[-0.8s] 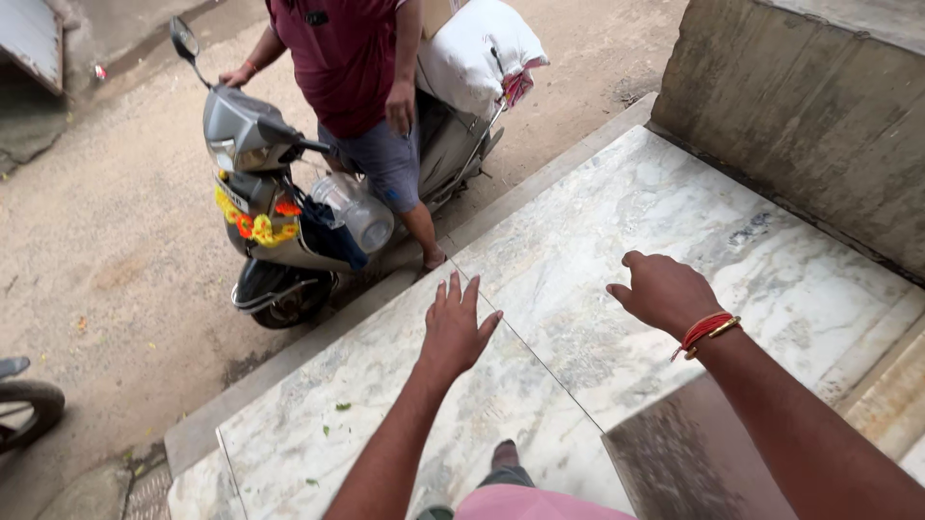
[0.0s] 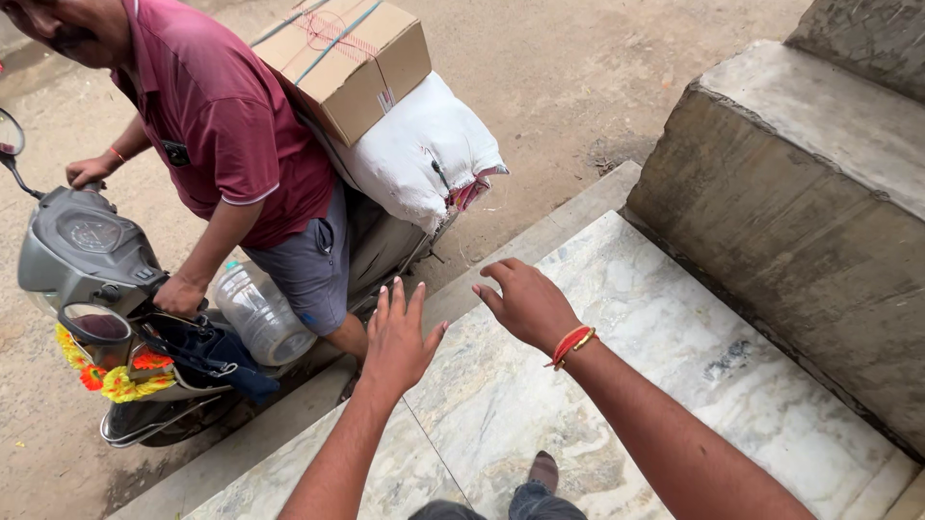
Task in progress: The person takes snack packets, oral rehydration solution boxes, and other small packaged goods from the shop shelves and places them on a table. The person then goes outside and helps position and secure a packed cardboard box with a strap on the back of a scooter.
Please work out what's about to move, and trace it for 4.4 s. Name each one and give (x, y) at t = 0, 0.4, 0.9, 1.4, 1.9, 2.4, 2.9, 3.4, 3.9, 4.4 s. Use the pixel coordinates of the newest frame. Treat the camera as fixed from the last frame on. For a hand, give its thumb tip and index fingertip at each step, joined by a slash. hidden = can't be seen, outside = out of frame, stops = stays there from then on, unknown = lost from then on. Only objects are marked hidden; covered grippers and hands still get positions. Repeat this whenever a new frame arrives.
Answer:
teal bungee strap with hook: (337, 45) (337, 45) (337, 45) (337, 45) (422, 107) (435, 96) (454, 122) (319, 29) stops
left hand: (444, 325)/(418, 284) (446, 253)/(426, 220) (405, 140)/(383, 108) (381, 118)/(342, 64) (360, 125)/(350, 80) (363, 126)/(355, 80) (365, 124)/(355, 77) (393, 144)/(377, 112) (425, 261)/(402, 255) (367, 153)/(356, 154)
right hand: (477, 293)/(485, 281) (480, 206)/(487, 198) (450, 140)/(456, 135) (434, 153)/(440, 159) (425, 162)/(432, 173) (479, 176)/(485, 185) (513, 213)/(518, 218) (528, 186)/(531, 193) (450, 192)/(453, 194) (373, 62)/(364, 44)

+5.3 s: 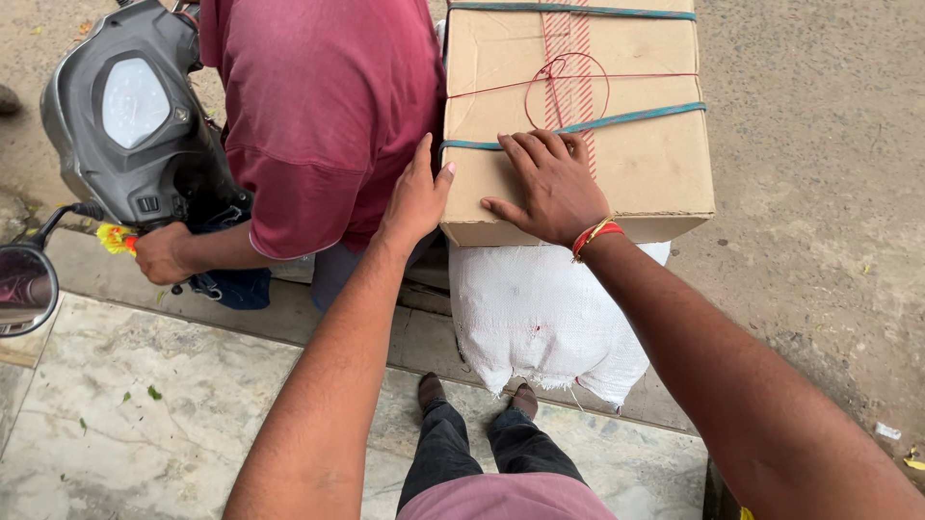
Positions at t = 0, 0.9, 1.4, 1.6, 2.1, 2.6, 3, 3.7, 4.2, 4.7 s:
teal bungee strap with hook: (578, 127) (516, 237) (532, 331) (512, 396) (518, 473) (518, 440) (620, 440) outside (860, 437) (691, 343)
left hand: (450, 164)/(424, 133) (420, 309)/(416, 292) (382, 378)/(382, 370) (366, 368)/(366, 358) (361, 384)/(382, 380) outside outside (630, 385)/(642, 351) (641, 336)/(648, 299) (561, 348)/(556, 306)
right hand: (483, 202)/(506, 133) (445, 307)/(451, 304) (437, 428)/(437, 419) (411, 486)/(417, 477) outside outside/(474, 499) (676, 499)/(649, 480) outside outside (798, 331)/(800, 316)

